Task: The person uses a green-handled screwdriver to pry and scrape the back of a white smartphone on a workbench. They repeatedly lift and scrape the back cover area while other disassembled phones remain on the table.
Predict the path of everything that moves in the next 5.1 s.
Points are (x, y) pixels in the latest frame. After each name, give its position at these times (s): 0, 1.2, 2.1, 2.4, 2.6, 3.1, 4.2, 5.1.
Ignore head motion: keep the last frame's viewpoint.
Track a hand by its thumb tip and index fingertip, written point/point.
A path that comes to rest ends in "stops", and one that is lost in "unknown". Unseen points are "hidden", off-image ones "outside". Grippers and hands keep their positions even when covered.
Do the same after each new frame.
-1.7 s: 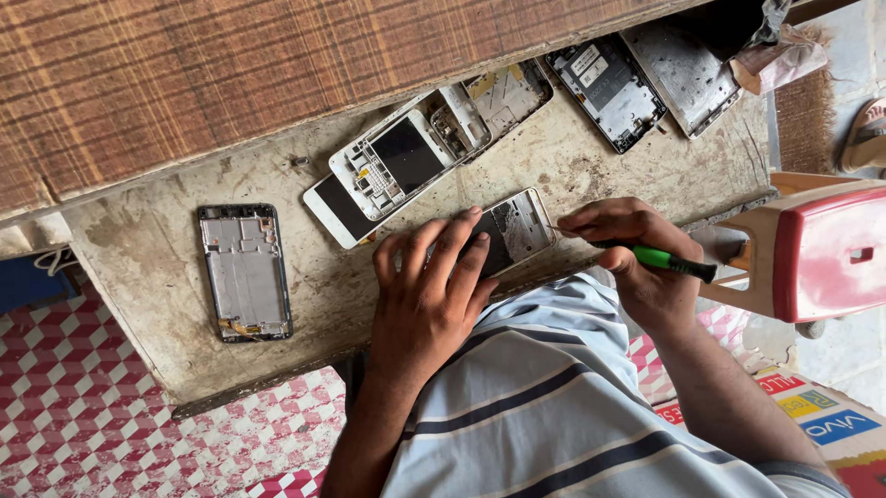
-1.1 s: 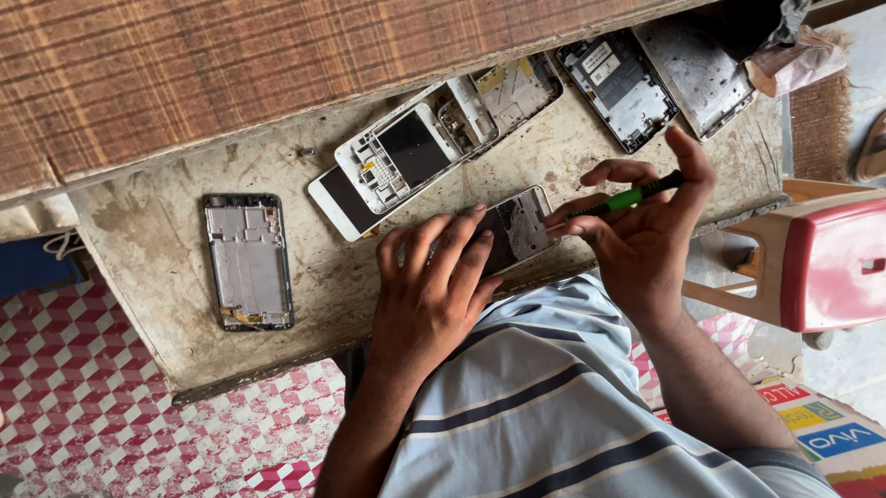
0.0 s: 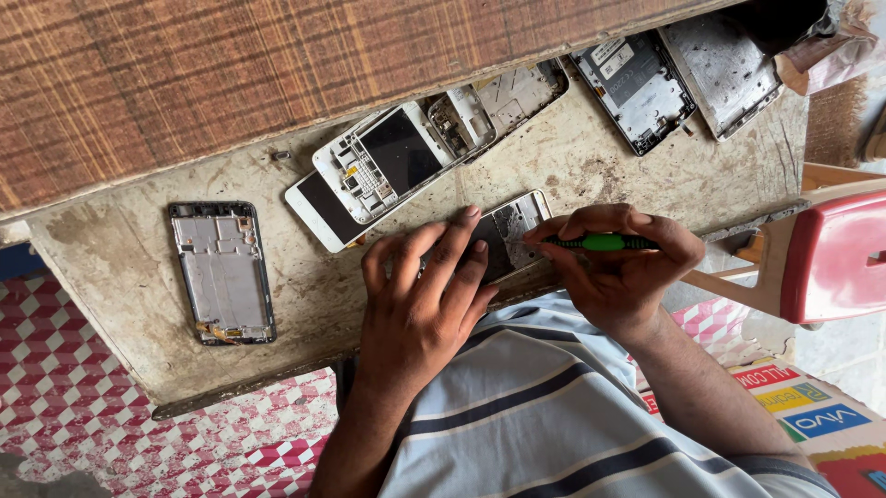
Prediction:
green-handled screwdriver: (595, 242) (597, 252) (609, 249) (612, 249) (615, 245) (614, 228) stops
right hand: (548, 246)/(626, 231) (555, 243)/(637, 246) (565, 239)/(643, 252) (566, 239)/(644, 249) (564, 241)/(641, 247) (572, 229)/(652, 216) (568, 228)/(644, 225) (569, 226)/(645, 220)

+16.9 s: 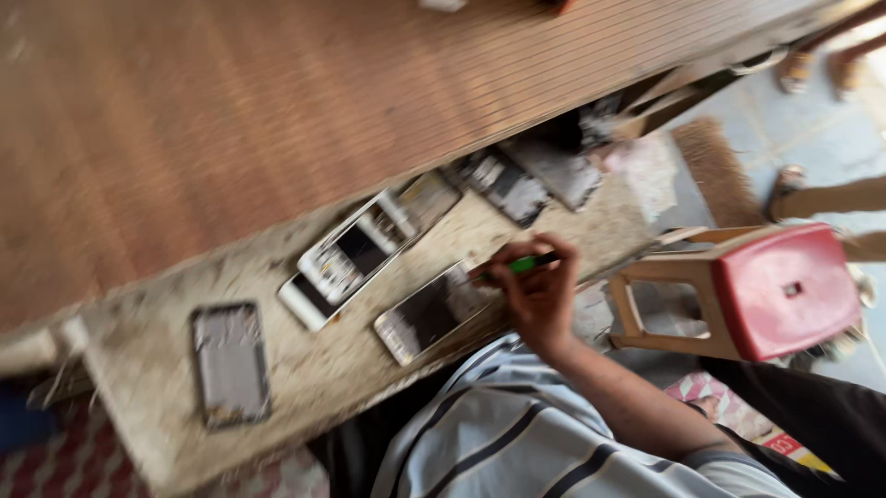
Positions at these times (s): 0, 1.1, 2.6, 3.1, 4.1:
right hand: (497, 269)/(532, 236) (484, 273)/(518, 228) (499, 260)/(520, 218) (493, 256)/(516, 217) (497, 258)/(521, 228)

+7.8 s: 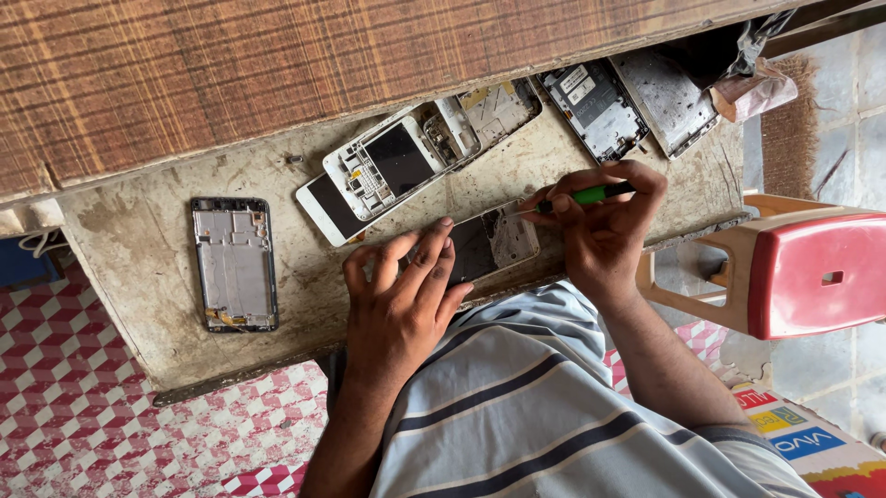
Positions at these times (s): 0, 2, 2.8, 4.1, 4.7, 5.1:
green-handled screwdriver: (581, 196) (593, 178) (595, 170) (589, 184) stops
right hand: (559, 201)/(601, 174) (609, 162)/(637, 141) (601, 156)/(630, 132) (602, 167)/(630, 140) stops

